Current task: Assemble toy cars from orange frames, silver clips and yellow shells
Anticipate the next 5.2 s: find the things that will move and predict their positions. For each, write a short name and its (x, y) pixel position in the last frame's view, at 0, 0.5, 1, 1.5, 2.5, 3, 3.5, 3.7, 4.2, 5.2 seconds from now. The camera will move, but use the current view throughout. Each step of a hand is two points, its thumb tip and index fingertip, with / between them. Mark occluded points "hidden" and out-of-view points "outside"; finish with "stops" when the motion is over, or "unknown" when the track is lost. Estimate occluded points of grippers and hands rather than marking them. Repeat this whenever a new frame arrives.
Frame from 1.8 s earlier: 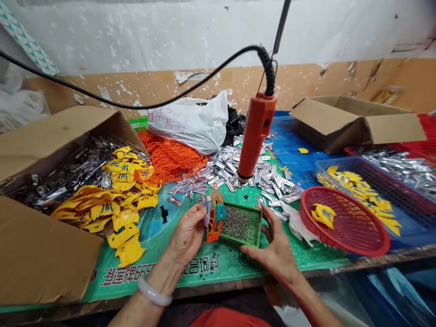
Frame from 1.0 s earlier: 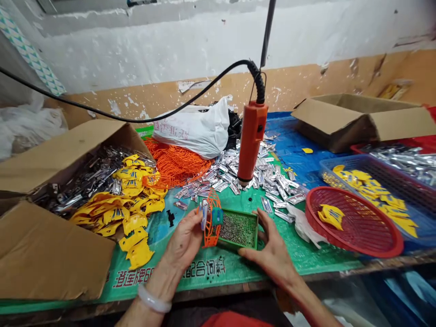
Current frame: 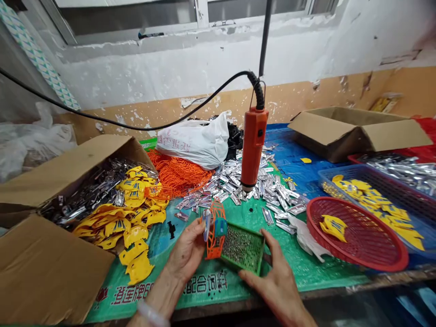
orange toy car frame with teal cab and silver clip: (216, 230) (219, 223) (183, 245) (187, 266) (188, 250) (181, 250) (182, 250) (185, 254) (185, 251) (180, 249)
green screw tray: (242, 248) (236, 250) (233, 251) (234, 248) (235, 244) (229, 241) (233, 243) (243, 256) (239, 253) (224, 246)
left hand: (209, 221)/(212, 214) (213, 214)/(214, 210) (175, 237)/(173, 233) (178, 261)/(176, 252) (178, 248)/(179, 244) (175, 252)/(175, 246) (177, 251)/(179, 246) (175, 252)/(177, 244) (173, 251)/(174, 242) (170, 253)/(171, 242)
right hand: (245, 265)/(260, 230) (238, 269)/(255, 234) (221, 227)/(217, 229) (239, 222)/(242, 224) (260, 236)/(256, 222) (260, 234)/(256, 221) (262, 237)/(257, 224) (259, 239)/(254, 226) (260, 238)/(255, 224) (257, 236)/(250, 225)

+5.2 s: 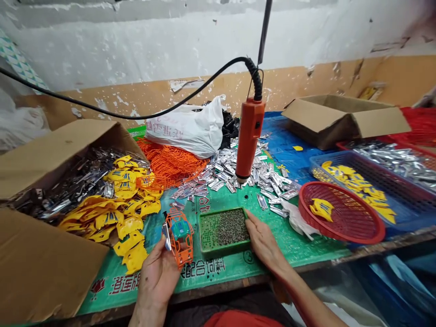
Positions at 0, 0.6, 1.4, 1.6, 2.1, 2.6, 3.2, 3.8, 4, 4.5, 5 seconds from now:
orange toy car frame with teal cab and silver clip: (180, 236) (185, 240) (186, 240) (186, 242) (193, 246) (199, 249) (206, 251) (206, 249) stops
green screw tray: (224, 232) (231, 235) (229, 229) (243, 223) (239, 220) stops
orange electric screwdriver: (249, 139) (249, 139) (249, 139) (249, 139) (249, 139) (249, 139) (251, 156) (255, 164) stops
left hand: (169, 240)/(170, 230) (173, 240)/(173, 225) (176, 240)/(177, 228) (178, 240)/(179, 229) (194, 238)/(195, 239) (203, 239)/(206, 246) (211, 240)/(215, 244) (211, 238)/(214, 244) (212, 238)/(214, 244) (213, 239)/(216, 240) (214, 239)/(218, 242)
right hand: (256, 221)/(248, 211) (261, 222)/(253, 211) (259, 219)/(250, 212) (264, 216)/(254, 214) (260, 213)/(255, 211) (257, 163)/(277, 135) (231, 173)/(237, 172) (234, 179)/(241, 170) (234, 179)/(240, 171) stops

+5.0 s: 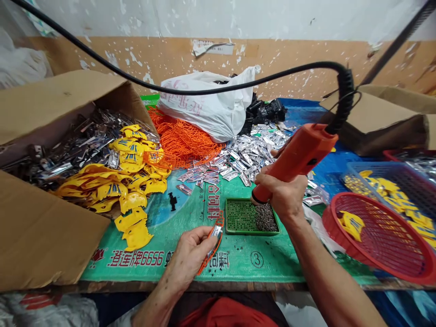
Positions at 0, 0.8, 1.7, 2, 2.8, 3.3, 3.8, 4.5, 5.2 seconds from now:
orange electric screwdriver: (295, 161) (296, 183) (295, 193) (304, 202) (348, 174) (314, 166) (307, 168) (306, 170) (318, 167)
left hand: (221, 235)/(224, 237) (225, 237)/(226, 243) (226, 239)/(225, 245) (227, 241)/(227, 247) (226, 237)/(226, 246) (225, 235)/(226, 241) (223, 235)/(218, 228) (217, 244)/(220, 237) (216, 251)/(213, 225)
right hand: (258, 173)/(266, 166) (250, 203)/(265, 163) (241, 216)/(256, 169) (238, 222)/(246, 192) (270, 191)/(284, 163) (267, 178)/(275, 179) (262, 179)/(272, 175) (260, 179)/(272, 175) (269, 177)/(278, 176)

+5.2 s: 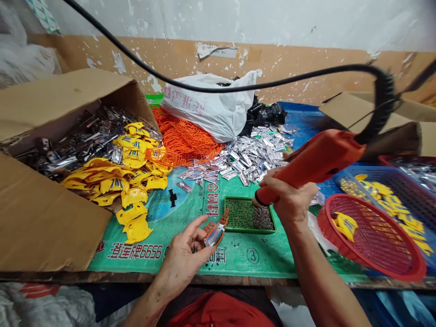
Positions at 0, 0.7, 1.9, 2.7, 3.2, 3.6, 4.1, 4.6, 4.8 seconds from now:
orange toy car frame with teal cab and silver clip: (215, 234) (217, 232) (217, 232) (216, 234) (208, 235) (206, 251) (174, 275) (177, 240) (187, 238)
orange electric screwdriver: (310, 165) (306, 198) (299, 195) (300, 203) (311, 163) (300, 147) (281, 121) stops
yellow car shell: (137, 230) (137, 230) (137, 230) (137, 230) (137, 230) (137, 230) (130, 226) (187, 196) (205, 216)
left hand: (213, 246)/(211, 222) (222, 244)/(221, 235) (223, 243)/(222, 236) (217, 248)/(220, 240) (211, 240)/(210, 232) (196, 238)/(200, 228) (166, 262)/(161, 265) (170, 259)/(172, 223) (193, 261)/(193, 220)
right hand: (265, 175)/(274, 175) (259, 223)/(272, 162) (242, 219)/(254, 171) (228, 232)/(238, 190) (261, 177)/(275, 160) unknown

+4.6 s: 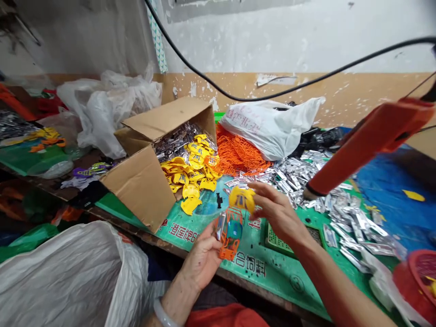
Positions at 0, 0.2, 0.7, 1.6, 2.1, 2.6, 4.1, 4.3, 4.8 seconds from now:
orange toy car frame with teal cab and silver clip: (230, 233) (242, 234) (249, 234) (264, 235) (250, 238) (251, 240) (260, 236) stops
yellow car shell: (242, 199) (256, 221) (256, 226) (287, 241) (287, 246) (285, 248) stops
left hand: (225, 247)/(226, 218) (248, 255)/(248, 221) (262, 237)/(266, 231) (260, 253)/(281, 227) (263, 265)/(296, 239) (262, 266)/(293, 243) (261, 261)/(296, 243) (261, 261)/(296, 242) (266, 265)/(294, 246)
right hand: (251, 196)/(241, 187) (271, 219)/(265, 210) (258, 228)/(256, 216) (297, 259)/(291, 224) (297, 264)/(293, 227) (295, 265)/(291, 228) (282, 266)/(289, 231) (282, 267)/(292, 232) (276, 269)/(289, 233)

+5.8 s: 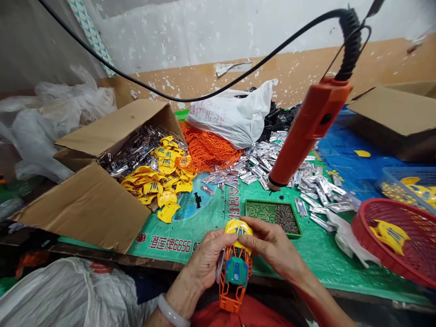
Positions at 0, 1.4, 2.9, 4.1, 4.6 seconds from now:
orange electric screwdriver: (307, 133) (315, 146) (315, 166) (313, 183) (314, 184)
left hand: (240, 234)/(243, 235) (242, 235)/(245, 239) (249, 236)/(251, 240) stops
right hand: (241, 235)/(234, 221) (276, 166)/(288, 160) (277, 180)/(284, 179) (263, 204)/(281, 166) (264, 203)/(282, 170)

